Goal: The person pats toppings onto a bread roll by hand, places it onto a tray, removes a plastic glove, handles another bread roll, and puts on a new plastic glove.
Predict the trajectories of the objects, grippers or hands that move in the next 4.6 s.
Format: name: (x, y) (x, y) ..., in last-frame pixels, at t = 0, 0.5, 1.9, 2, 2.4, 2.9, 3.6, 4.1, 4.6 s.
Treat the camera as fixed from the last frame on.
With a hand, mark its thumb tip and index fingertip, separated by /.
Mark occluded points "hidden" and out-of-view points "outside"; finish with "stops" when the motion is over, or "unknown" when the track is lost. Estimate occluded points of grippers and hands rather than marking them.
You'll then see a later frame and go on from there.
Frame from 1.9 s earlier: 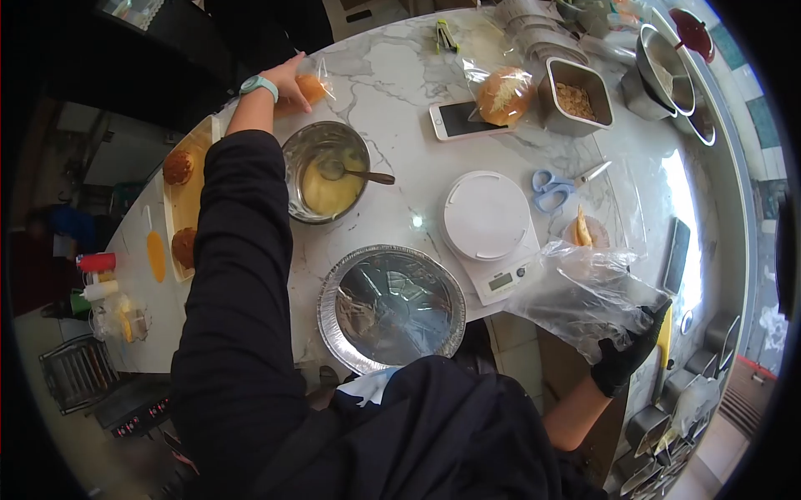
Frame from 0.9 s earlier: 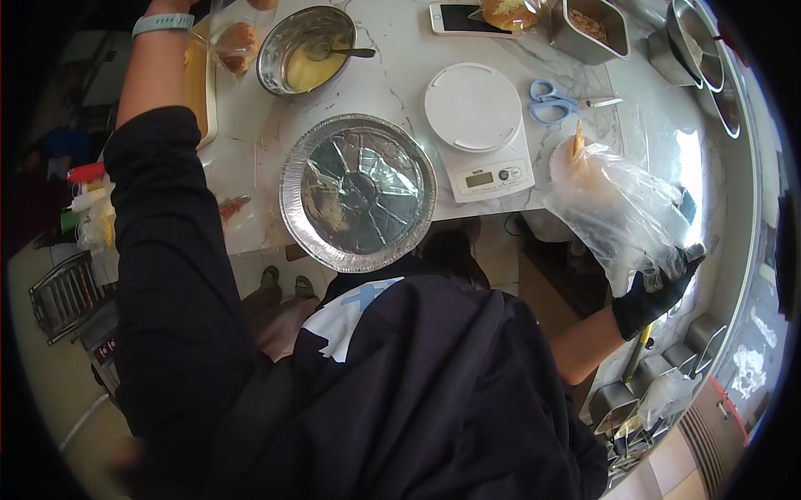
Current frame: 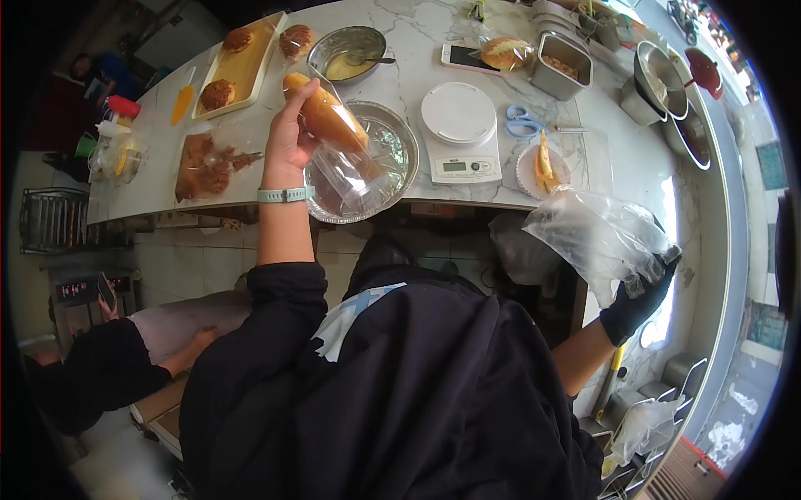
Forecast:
oblong golden bread roll: (328, 115) (319, 120) (322, 101) (323, 103) (347, 141) (360, 121) stops
clear plastic bread bag: (342, 150) (333, 153) (332, 140) (334, 142) (324, 124) (282, 54) (581, 153) (599, 169) (595, 161)
clear disposable plastic glove: (598, 240) (587, 236) (589, 238) (590, 239) (593, 241) (602, 247) (612, 307) (607, 335) (621, 312)
left hand: (313, 84)/(313, 87) (297, 94)/(300, 97) (327, 84)/(312, 83) (325, 85)/(295, 84) (315, 83)/(268, 94) (251, 17)/(215, 19) (611, 97)/(584, 95) (624, 112)/(589, 116) (604, 198)/(605, 206)
right hand: (675, 260)/(668, 241) (664, 253)/(655, 227) (664, 247)/(656, 224) (665, 248)/(658, 224) (668, 248)/(660, 224) (673, 256)/(665, 239) (666, 346)/(667, 336) (654, 371)/(654, 367) (678, 331)/(678, 317)

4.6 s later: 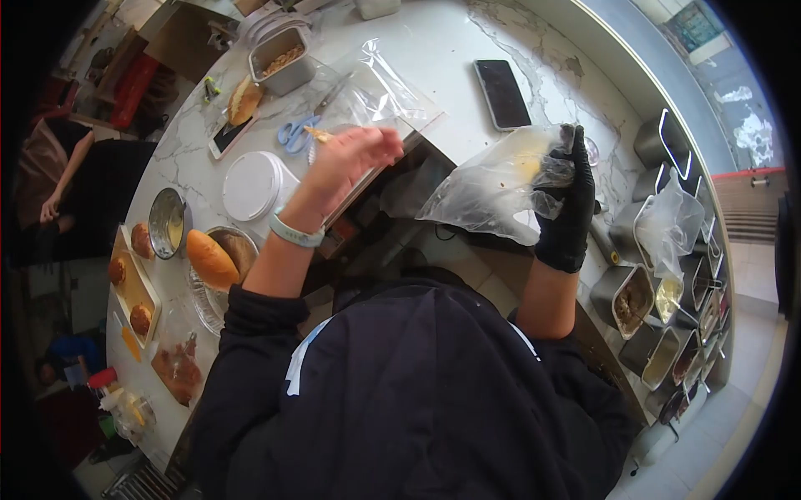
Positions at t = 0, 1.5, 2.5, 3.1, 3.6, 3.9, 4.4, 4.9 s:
clear disposable plastic glove: (498, 187) (194, 255) (222, 299) (230, 394) hidden hidden hidden hidden
left hand: (367, 129)/(385, 127) (192, 282)/(184, 242) (178, 302)/(191, 244) (206, 402)/(200, 356) (268, 464)/(260, 441) (265, 464)/(260, 442) (246, 425)/(250, 404) (302, 363)/(325, 340)
right hand: (581, 135)/(564, 124) (241, 301)/(234, 288) (277, 356)/(267, 347) (274, 405)/(264, 401) (220, 398)/(232, 409) (225, 407)/(233, 413) (291, 358)/(280, 347) (419, 290)/(429, 274)

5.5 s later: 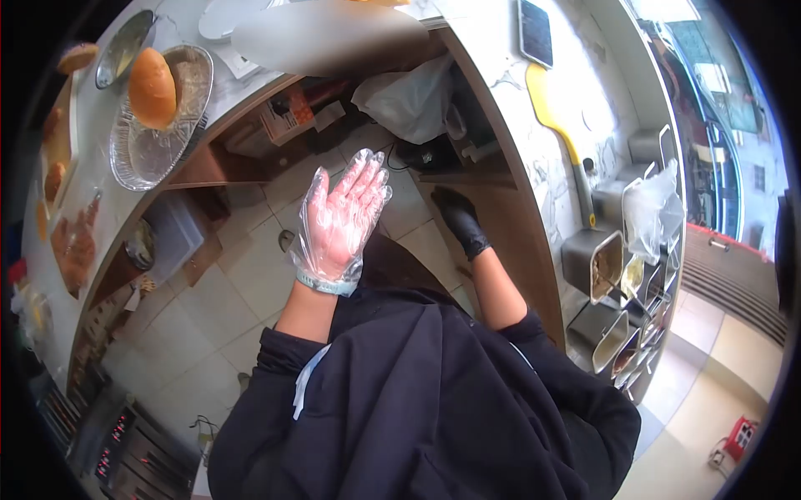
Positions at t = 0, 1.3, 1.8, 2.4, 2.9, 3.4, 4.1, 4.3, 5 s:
white paper tissue: hidden (373, 148) (336, 169) (319, 180) (370, 128) (302, 169) (385, 168) (453, 116) hidden
left hand: (323, 171)/(367, 158) (369, 157)/(381, 148) (325, 163)/(336, 152) (317, 175)/(330, 151) (325, 175)/(358, 163) (314, 159)/(324, 148) (328, 142)/(348, 137) (336, 132)/(354, 123) (235, 187)/(267, 159)
right hand: (436, 191)/(438, 187) (422, 118)/(412, 121) (331, 192)/(326, 165) (325, 191)/(318, 176) (361, 145)/(360, 141) (353, 211)/(329, 191) (404, 161)/(395, 154) (462, 105)/(459, 99) (411, 92)/(416, 77)

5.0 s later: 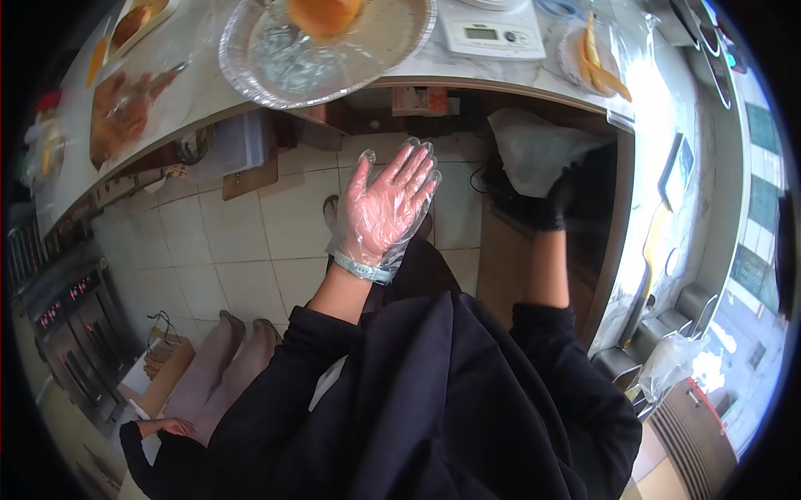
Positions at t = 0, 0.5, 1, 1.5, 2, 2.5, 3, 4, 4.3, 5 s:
white paper tissue: hidden hidden hidden hidden hidden hidden (540, 178) (537, 199) (533, 189) (516, 181)
left hand: (366, 157)/(414, 147) (195, 212)/(218, 189) (181, 217)/(195, 198) (187, 203)/(203, 185) (320, 172)/(346, 164) (439, 181)/(459, 178) (515, 171)/(522, 170) (500, 191)/(522, 181) (487, 199)/(507, 190) (490, 182)/(501, 173)
right hand: (561, 158)/(572, 147) (286, 140)/(255, 151) (186, 164)/(183, 171) (267, 187)/(271, 181) (567, 200)/(566, 198) (559, 157)/(572, 154) (545, 194)/(544, 187) (494, 207)/(504, 179) (526, 205)/(507, 202) (514, 204)/(488, 224)

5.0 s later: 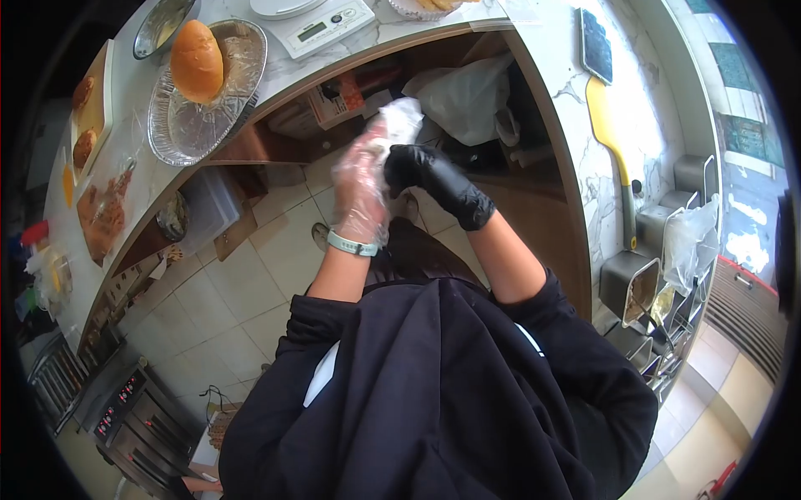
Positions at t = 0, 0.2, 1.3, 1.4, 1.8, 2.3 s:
white paper tissue: (398, 125) (412, 165) (387, 124) (393, 150) (411, 142) (443, 128)
left hand: (376, 138)/(385, 127) (402, 162)/(409, 141) (368, 139)/(373, 115) (383, 147)/(388, 123) (380, 146)/(366, 118) (385, 143)/(421, 140)
right hand: (403, 144)/(391, 173) (444, 110)/(423, 97) (366, 138)/(358, 104) (388, 109)/(388, 81) (406, 125)/(396, 129) (414, 128)/(410, 111)

